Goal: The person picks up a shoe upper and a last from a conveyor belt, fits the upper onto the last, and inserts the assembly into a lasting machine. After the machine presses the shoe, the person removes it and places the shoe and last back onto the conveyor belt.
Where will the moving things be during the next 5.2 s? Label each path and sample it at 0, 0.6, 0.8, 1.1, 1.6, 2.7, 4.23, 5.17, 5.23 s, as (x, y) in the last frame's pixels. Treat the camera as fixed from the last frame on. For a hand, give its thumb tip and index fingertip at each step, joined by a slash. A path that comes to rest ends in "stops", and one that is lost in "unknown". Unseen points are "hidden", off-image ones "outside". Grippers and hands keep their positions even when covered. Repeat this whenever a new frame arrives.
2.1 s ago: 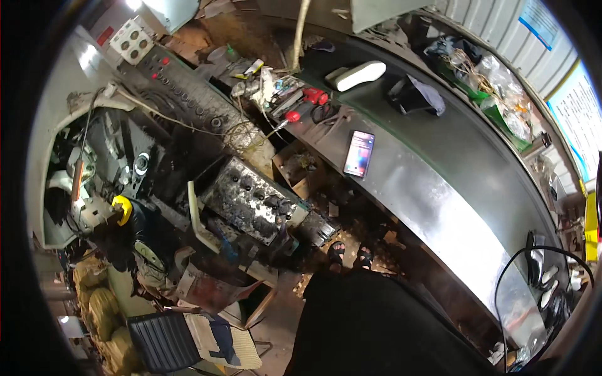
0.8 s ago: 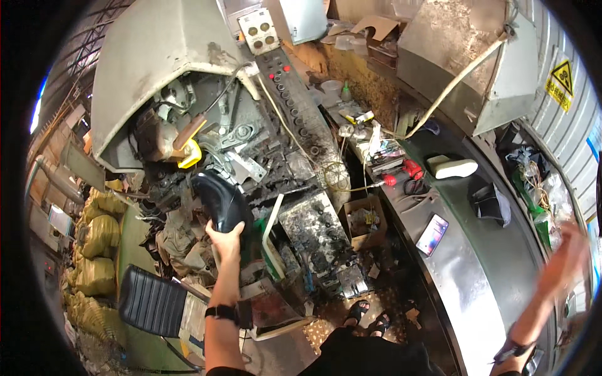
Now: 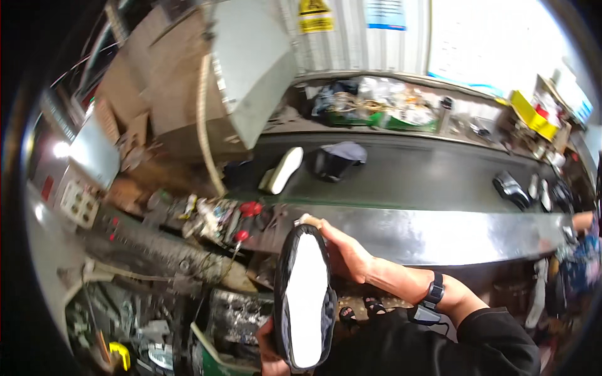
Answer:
black shoe on last with white insole: (305, 296) (445, 177) (477, 164) (484, 187) stops
black leather shoe upper: (339, 160) (339, 160) (339, 160) (339, 160) (347, 152) (419, 226) (384, 225) (380, 239) (381, 241)
green shoe last with white insole: (283, 171) (283, 171) (283, 171) (283, 171) (283, 171) (341, 193) (362, 200) (396, 273) (396, 272)
left hand: (271, 318)/(286, 303) (323, 278)/(324, 270) (307, 299)/(308, 293) (304, 322)/(303, 321) (300, 293)/(294, 288) (338, 225)/(347, 209) (346, 207)/(361, 217) (372, 228)/(354, 227) (366, 227)/(351, 228)
right hand: (317, 228)/(302, 226) (459, 162)/(469, 143) (475, 171)/(491, 157) (385, 194)/(395, 184) (344, 166)/(357, 168) (449, 254)/(444, 253) (419, 270)/(422, 252) (397, 278)/(390, 265) (400, 257)/(382, 267)

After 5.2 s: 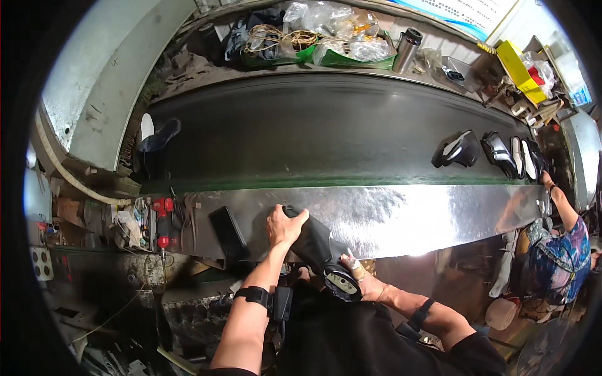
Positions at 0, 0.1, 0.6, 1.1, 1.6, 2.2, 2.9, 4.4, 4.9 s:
black leather shoe upper: (315, 246) (317, 248) (278, 291) outside outside outside outside outside outside
green shoe last with white insole: (340, 282) (340, 280) (311, 329) outside outside outside outside outside outside
left hand: (307, 212)/(286, 209) (301, 210)/(283, 210) (228, 251)/(224, 252) outside outside outside outside outside outside
right hand: (342, 281)/(334, 262) (346, 254)/(325, 264) (283, 275)/(293, 249) outside/(187, 375) outside/(168, 374) (170, 370)/(167, 363) (169, 364)/(167, 359) (188, 363)/(181, 354) (184, 364)/(178, 355)

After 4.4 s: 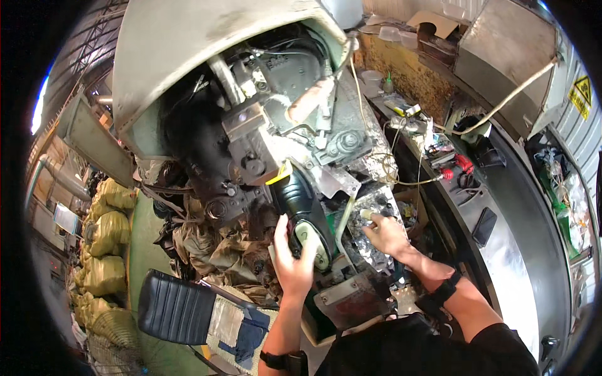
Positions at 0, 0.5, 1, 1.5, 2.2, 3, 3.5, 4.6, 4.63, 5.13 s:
black leather shoe upper: (299, 207) (325, 202) (328, 206) (325, 207) (385, 208) (328, 198) (297, 208) (505, 296) (512, 295) (557, 333)
green shoe last with white insole: (310, 243) (305, 233) (300, 233) (297, 232) hidden hidden (308, 234) hidden hidden hidden
left hand: (310, 238)/(284, 218) (322, 230)/(294, 209) (317, 230)/(289, 210) (315, 231)/(286, 211) (335, 237)/(344, 232) (295, 241)/(303, 236) (281, 235)/(282, 225) (452, 256)/(456, 257) (456, 266)/(456, 264) (442, 289)/(439, 280)
right hand: (367, 228)/(368, 216) (365, 223)/(366, 213) (365, 225)/(367, 219) (354, 228)/(353, 216) (322, 251)/(324, 235) (302, 249)/(303, 226) (305, 256)/(319, 217) (509, 304)/(520, 289) (516, 302)/(523, 292) (545, 326)/(546, 334)

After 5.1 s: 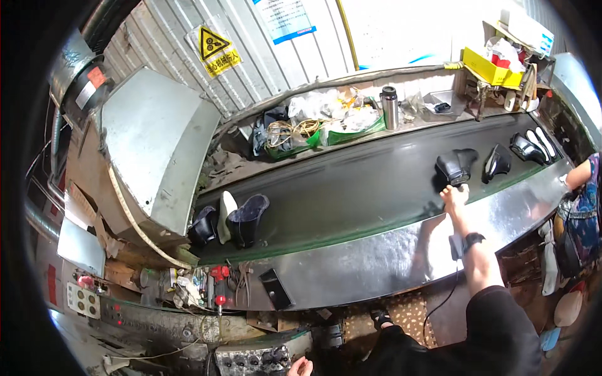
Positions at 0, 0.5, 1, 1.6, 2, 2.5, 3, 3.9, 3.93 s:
black leather shoe upper: (247, 221) (247, 221) (249, 220) (368, 247) (381, 247) (371, 240) (334, 278) (332, 299) (332, 302)
green shoe last with white insole: (227, 215) (227, 215) (227, 215) (231, 223) (256, 234) (319, 272) (356, 301) (356, 318) (354, 323)
left hand: (308, 366)/(302, 360) (281, 301)/(275, 294) (258, 235)/(259, 223) (240, 239)/(219, 230) (251, 255)/(249, 233) (354, 312)/(355, 300) (306, 250)/(307, 253) (309, 275)/(304, 278) (307, 278)/(303, 280)
right hand: (437, 187)/(448, 182) (364, 306)/(350, 289) (367, 276)/(381, 253) (385, 266)/(404, 253) (401, 268)/(414, 256) (413, 251)/(410, 246) (356, 321)/(378, 284) (374, 330)/(358, 299) (377, 340)/(361, 298)

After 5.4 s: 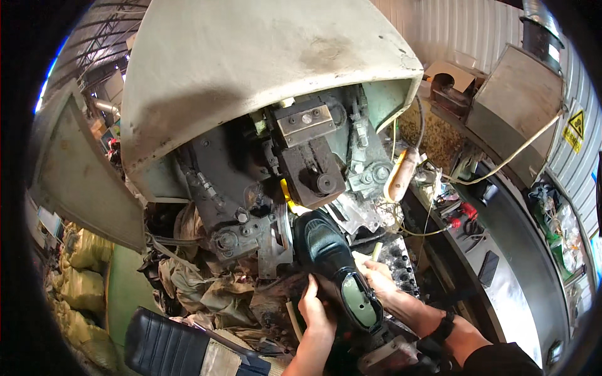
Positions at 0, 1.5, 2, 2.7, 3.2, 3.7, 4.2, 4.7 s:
green shoe last with white insole: (358, 301) (362, 308) (362, 308) (348, 294) (350, 295) hidden hidden hidden
left hand: (309, 278)/(322, 274) (284, 344)/(288, 351) (285, 336)/(282, 337) (364, 292)/(325, 272) (360, 293)/(327, 272) (365, 288)/(359, 281) (369, 285)/(363, 282) (374, 285)/(369, 281)
right hand: (355, 261)/(350, 258) (408, 272)/(405, 268) (395, 282)/(395, 271) (387, 287)/(384, 275) (388, 285)/(390, 283) (387, 280)/(386, 276) (392, 278)/(389, 270) (395, 275)/(392, 269)

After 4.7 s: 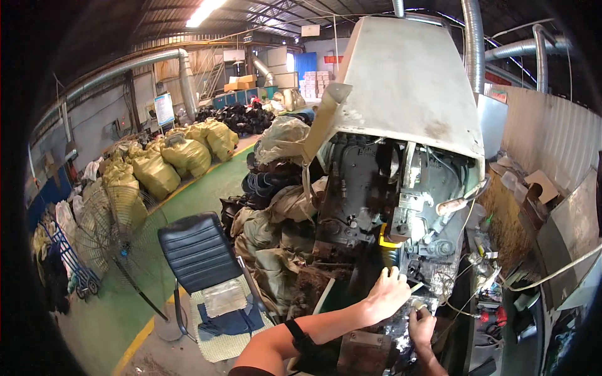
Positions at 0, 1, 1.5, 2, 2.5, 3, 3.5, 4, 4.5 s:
black leather shoe upper: (391, 258) (388, 278) (385, 305) (459, 375) hidden hidden hidden hidden hidden
green shoe last with white insole: hidden (390, 297) (400, 345) outside hidden hidden hidden hidden hidden
black leather shoe upper: (525, 327) (525, 327) (525, 327) (525, 327) (525, 327) (525, 327) (521, 340) outside outside
green shoe last with white insole: (525, 302) (525, 302) (525, 302) (525, 302) (525, 302) (525, 302) (525, 302) (524, 316) (519, 331)
left hand: (399, 294)/(397, 290) (373, 276)/(374, 272) (381, 275)/(378, 268) (459, 333)/(457, 340) outside outside (517, 349)/(533, 336) (517, 329)/(527, 312) (509, 336)/(522, 321)
right hand: (414, 312)/(415, 307) (366, 317)/(408, 293) (392, 363)/(421, 334) outside unknown

